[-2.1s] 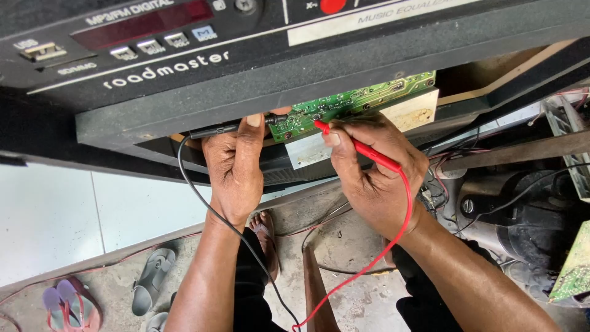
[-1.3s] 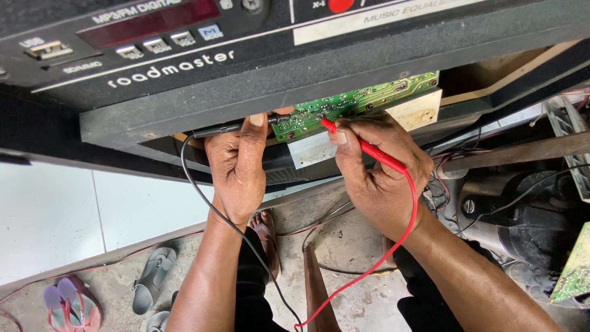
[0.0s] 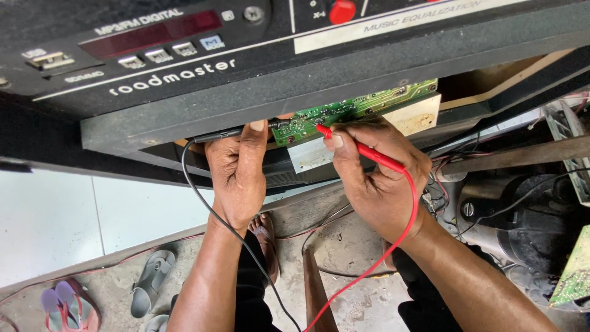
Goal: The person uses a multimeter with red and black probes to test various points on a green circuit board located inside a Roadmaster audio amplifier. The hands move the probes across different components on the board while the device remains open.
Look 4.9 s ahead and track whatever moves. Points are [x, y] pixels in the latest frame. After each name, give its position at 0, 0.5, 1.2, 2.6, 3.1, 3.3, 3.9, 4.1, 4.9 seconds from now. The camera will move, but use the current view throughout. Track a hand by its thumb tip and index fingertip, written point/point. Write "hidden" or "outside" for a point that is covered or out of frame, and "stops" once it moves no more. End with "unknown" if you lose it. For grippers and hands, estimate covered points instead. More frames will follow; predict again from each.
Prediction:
red multimeter probe: [364, 150] [367, 147] [350, 171] [355, 158] [351, 166] [339, 180] [346, 173] [349, 176] [359, 162]
left hand: [259, 121]/[240, 161] [259, 120]/[241, 163] [260, 119]/[260, 161] [262, 124]/[241, 163] [259, 122]/[238, 162] [261, 118]/[281, 153] [261, 120]/[258, 160] [260, 122]/[240, 163] [258, 125]/[240, 170]
right hand: [339, 134]/[335, 134] [339, 133]/[337, 131] [324, 156]/[330, 149] [325, 142]/[328, 138] [321, 152]/[329, 147] [309, 158]/[316, 147] [322, 154]/[323, 144] [323, 157]/[326, 146] [329, 145]/[327, 137]

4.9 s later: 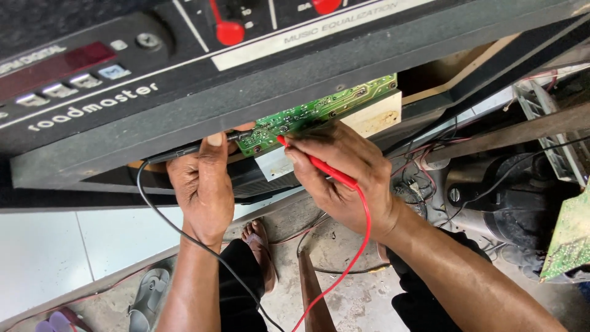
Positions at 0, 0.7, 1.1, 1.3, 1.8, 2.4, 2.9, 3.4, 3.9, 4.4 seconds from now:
red multimeter probe: [322, 166] [435, 116] [427, 129] [432, 125] [391, 144] [357, 133] [344, 135] [350, 131] stops
left hand: [220, 137]/[208, 184] [218, 137]/[206, 182] [219, 136]/[215, 178] [214, 143]/[201, 183] [220, 132]/[219, 180] [224, 134]/[203, 183] [222, 133]/[204, 183] [222, 132]/[261, 126] [221, 132]/[263, 133] [223, 131]/[261, 150]
right hand: [290, 152]/[287, 144] [413, 100]/[412, 104] [404, 113]/[392, 115] [410, 109]/[390, 112] [365, 129]/[365, 121] [327, 125]/[326, 121] [311, 125]/[312, 125] [318, 122]/[318, 122] [322, 117]/[319, 130] [321, 118]/[318, 126]

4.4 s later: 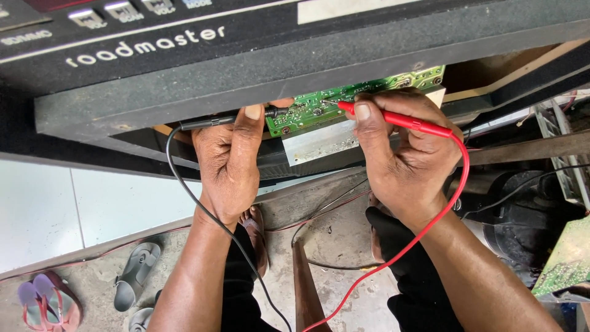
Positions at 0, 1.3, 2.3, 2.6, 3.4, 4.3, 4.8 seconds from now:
red multimeter probe: [395, 119] [391, 125] [352, 166] [353, 167] [389, 137] stops
left hand: [257, 106]/[290, 133] [256, 107]/[291, 108] [256, 108]/[291, 108] [255, 108]/[290, 108] [256, 109]/[291, 119] [257, 108]/[258, 156] [258, 110]/[259, 156]
right hand: [363, 105]/[356, 114] [358, 107]/[349, 121] [331, 135]/[340, 139] [332, 138]/[343, 143] [355, 116]/[360, 116] [360, 116]/[366, 118] [361, 116]/[367, 118]

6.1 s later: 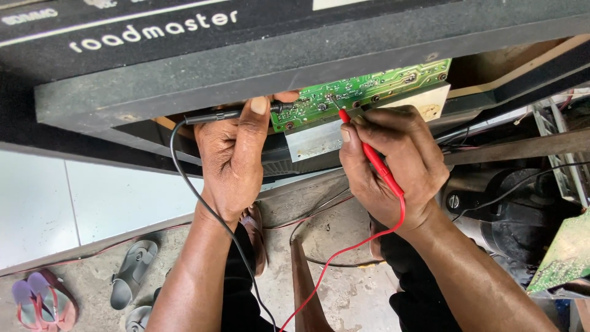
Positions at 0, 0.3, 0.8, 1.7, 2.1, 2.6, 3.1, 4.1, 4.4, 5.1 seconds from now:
black multimeter probe: [234, 113] [234, 114] [232, 113] [232, 114] [233, 113] [233, 113] [234, 112] [235, 116] [242, 117] [257, 118]
left hand: [261, 100]/[296, 102] [263, 101]/[258, 139] [261, 99]/[276, 146] [263, 102]/[239, 157] [262, 100]/[247, 154] [261, 99]/[279, 143] [263, 97]/[279, 143] [264, 104]/[299, 106] [268, 102]/[304, 101] [279, 105]/[312, 96]

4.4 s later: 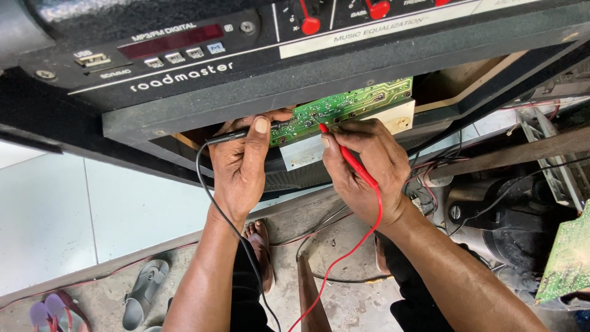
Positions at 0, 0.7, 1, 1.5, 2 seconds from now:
red multimeter probe: [349, 158] [347, 160] [355, 152] stops
black multimeter probe: [242, 133] [254, 133] stops

